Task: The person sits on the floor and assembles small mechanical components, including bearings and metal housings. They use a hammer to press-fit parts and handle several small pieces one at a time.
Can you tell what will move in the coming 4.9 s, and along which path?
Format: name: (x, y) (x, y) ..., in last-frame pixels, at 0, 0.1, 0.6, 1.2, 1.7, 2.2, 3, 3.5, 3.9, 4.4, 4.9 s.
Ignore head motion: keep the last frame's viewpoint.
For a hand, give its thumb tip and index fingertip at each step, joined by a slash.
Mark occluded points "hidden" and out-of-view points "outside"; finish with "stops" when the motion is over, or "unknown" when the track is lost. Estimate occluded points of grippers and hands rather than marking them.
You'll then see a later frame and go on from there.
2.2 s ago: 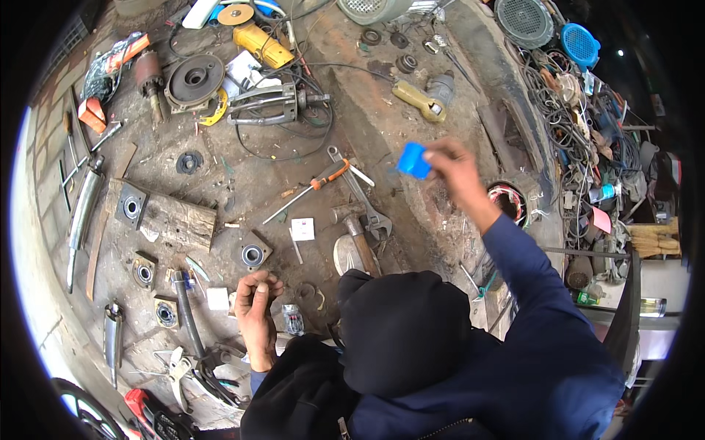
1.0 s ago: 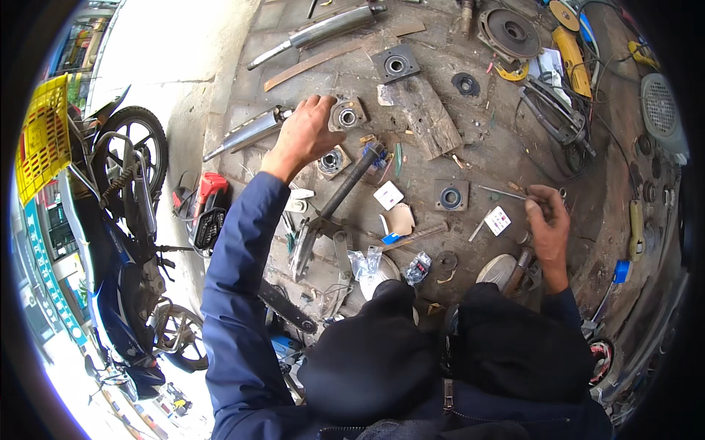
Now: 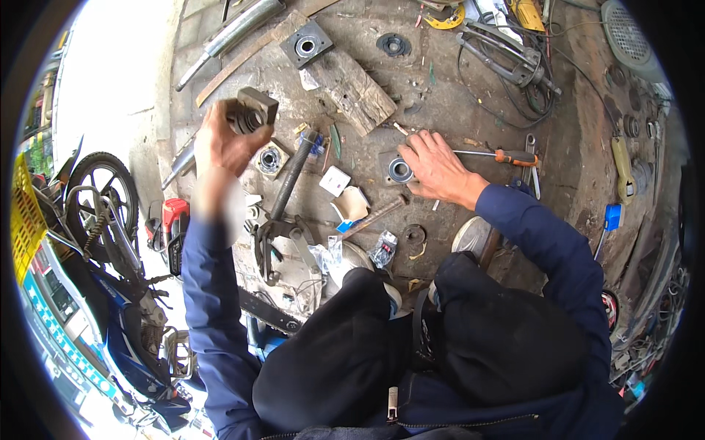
square metal bearing housing: (253, 111) (268, 129) (351, 192) (365, 199) (399, 184) (418, 173) (400, 180) (412, 188) (413, 190) (389, 207) (393, 208)
square metal bearing housing: (398, 168) (409, 164) (452, 124) stops
long rusty steel punch: (372, 218) (372, 218) (372, 218) (372, 218) (372, 218) (372, 218) (372, 218) (372, 218) (346, 201) (330, 183) (330, 183)
torn blue cardboard box: (350, 208) (350, 208) (350, 208) (350, 208) (350, 208) (350, 208) (345, 205) (343, 204) (327, 204) (307, 206) (307, 206)
small white box: (334, 180) (334, 180) (334, 180) (334, 180) (334, 180) (334, 180) (334, 180) (334, 180) (317, 168) stops
left hand: (262, 129)/(239, 108) (287, 145)/(266, 125) (318, 203)/(356, 164) (332, 206)/(372, 175) (363, 175)/(415, 198) (369, 174)/(383, 173) (388, 191)/(382, 172) (374, 223)/(373, 208) (336, 199)/(332, 187) (370, 213)/(357, 202) (385, 220)/(371, 203)
right hand: (414, 183)/(403, 149) (422, 179)/(414, 143) (440, 155)/(446, 110) (389, 228)/(367, 166) (419, 193)/(406, 175) (443, 147)/(412, 172) (393, 187)/(430, 168) (427, 199)/(433, 182) (433, 196)/(435, 185) (408, 221)/(410, 207) (434, 214)/(445, 205)

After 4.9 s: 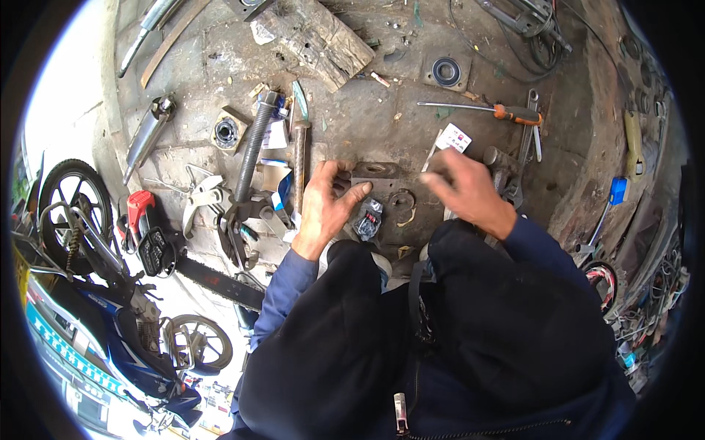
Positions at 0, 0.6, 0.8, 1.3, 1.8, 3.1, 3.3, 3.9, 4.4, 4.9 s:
long rusty steel punch: (301, 165) (301, 165) (301, 165) (301, 158) (302, 152) outside hidden (368, 64) (377, 96) (379, 97)
left hand: (367, 186)/(349, 168) (361, 151)/(355, 137) (377, 139)/(373, 123) (317, 130)/(312, 116) (310, 175)/(289, 162) outside outside (391, 12)/(396, 56) (405, 75)/(399, 99) (409, 83)/(400, 108)
right hand: (425, 179)/(437, 168) (488, 185)/(501, 194) (489, 188)/(493, 193) (495, 195)/(501, 180) (495, 181)/(492, 188) (491, 171)/(492, 172) (489, 169)/(490, 170) (497, 184)/(498, 188) (496, 192)/(499, 200) (496, 192)/(498, 199)

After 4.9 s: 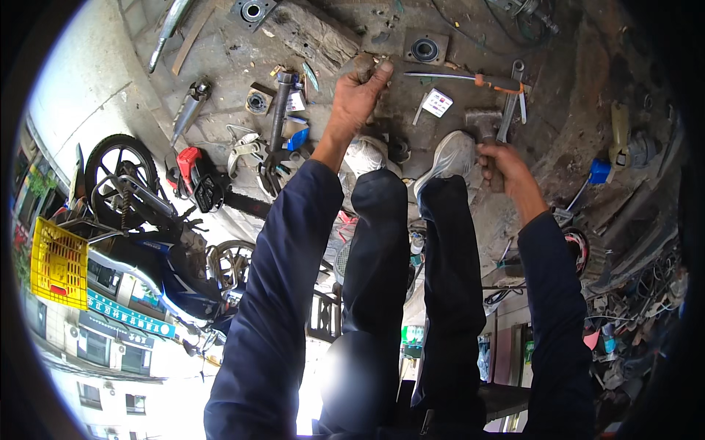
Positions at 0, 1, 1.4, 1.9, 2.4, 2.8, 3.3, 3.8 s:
wooden-handled hammer: (486, 131) (354, 26) (399, 22) (447, 43) (443, 66) (404, 24) (440, 53) (486, 142)
long rusty steel punch: (365, 79) (376, 79) (377, 84) (371, 75) (372, 70) (377, 66) (375, 67) (307, 130)
left hand: (390, 65)/(385, 83) (403, 73)/(400, 87) (403, 80)/(400, 87) (397, 65)/(392, 86) (393, 63)/(393, 79) (396, 59)/(393, 74) (402, 57)/(397, 75) (323, 127)/(312, 120)
right hand: (479, 146)/(482, 151) (420, 77)/(436, 71) (400, 18)/(429, 2) (443, 53)/(464, 52) (444, 99)/(453, 103) (404, 52)/(422, 48) (455, 86)/(470, 87) (484, 160)/(492, 159)

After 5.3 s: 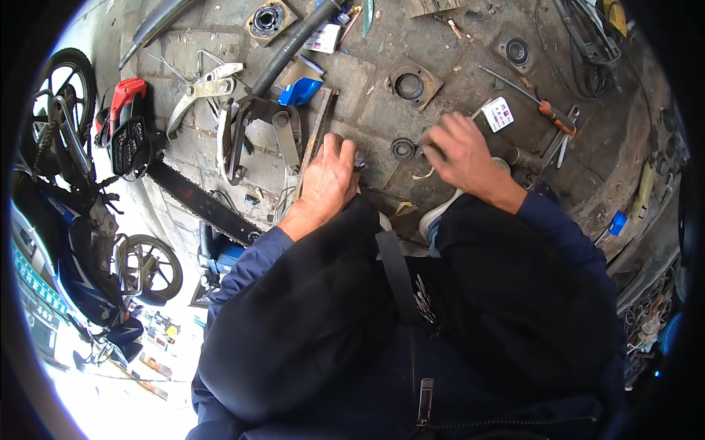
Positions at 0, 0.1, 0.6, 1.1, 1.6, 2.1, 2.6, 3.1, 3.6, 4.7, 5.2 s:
round ball bearing: (403, 148) (403, 148) (399, 151) (423, 100) (412, 103) (408, 103) (392, 109) (387, 119) (362, 110) (350, 113) (351, 113)
crumpled clear plastic wrapper: (359, 163) (356, 160) (345, 144) hidden hidden hidden hidden hidden hidden hidden hidden
left hand: (352, 178)/(350, 149) (353, 174)/(348, 144) (347, 153)/(334, 129) (387, 135)/(368, 100) (413, 130)/(391, 85) (405, 128)/(382, 87) (356, 100)/(386, 104) (360, 108)/(388, 108) (327, 102)/(371, 103) (317, 109)/(367, 101) (318, 115)/(367, 98)
right hand: (430, 148)/(432, 138) (416, 165)/(418, 155) (403, 162)/(411, 155) (446, 93)/(442, 102) (437, 95)/(436, 109) (424, 103)/(412, 105) (401, 132)/(404, 115) (397, 143)/(401, 118) (433, 121)/(435, 95) (428, 125)/(427, 100) (427, 126)/(427, 102)

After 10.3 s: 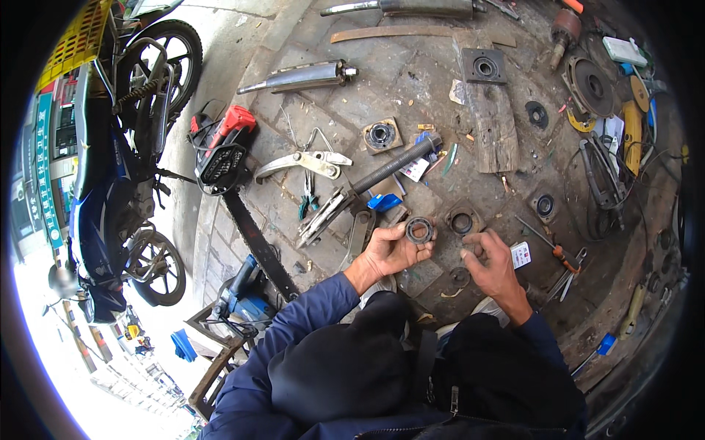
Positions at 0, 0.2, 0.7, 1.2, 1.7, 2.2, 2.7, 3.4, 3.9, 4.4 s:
left hand: (398, 224)/(434, 221) (398, 225)/(434, 221) (396, 225)/(432, 221) (392, 229)/(422, 219) (392, 225)/(424, 218) (403, 223)/(436, 220) (398, 221)/(432, 216) (390, 226)/(421, 215) stops
right hand: (466, 255)/(468, 241) (466, 254)/(468, 241) (465, 255)/(467, 241) (400, 344)/(411, 330) (472, 285)/(483, 273) (484, 314)/(488, 304) (455, 297)/(456, 287) (551, 226)/(553, 221) (521, 266)/(526, 261) (538, 223)/(562, 200)

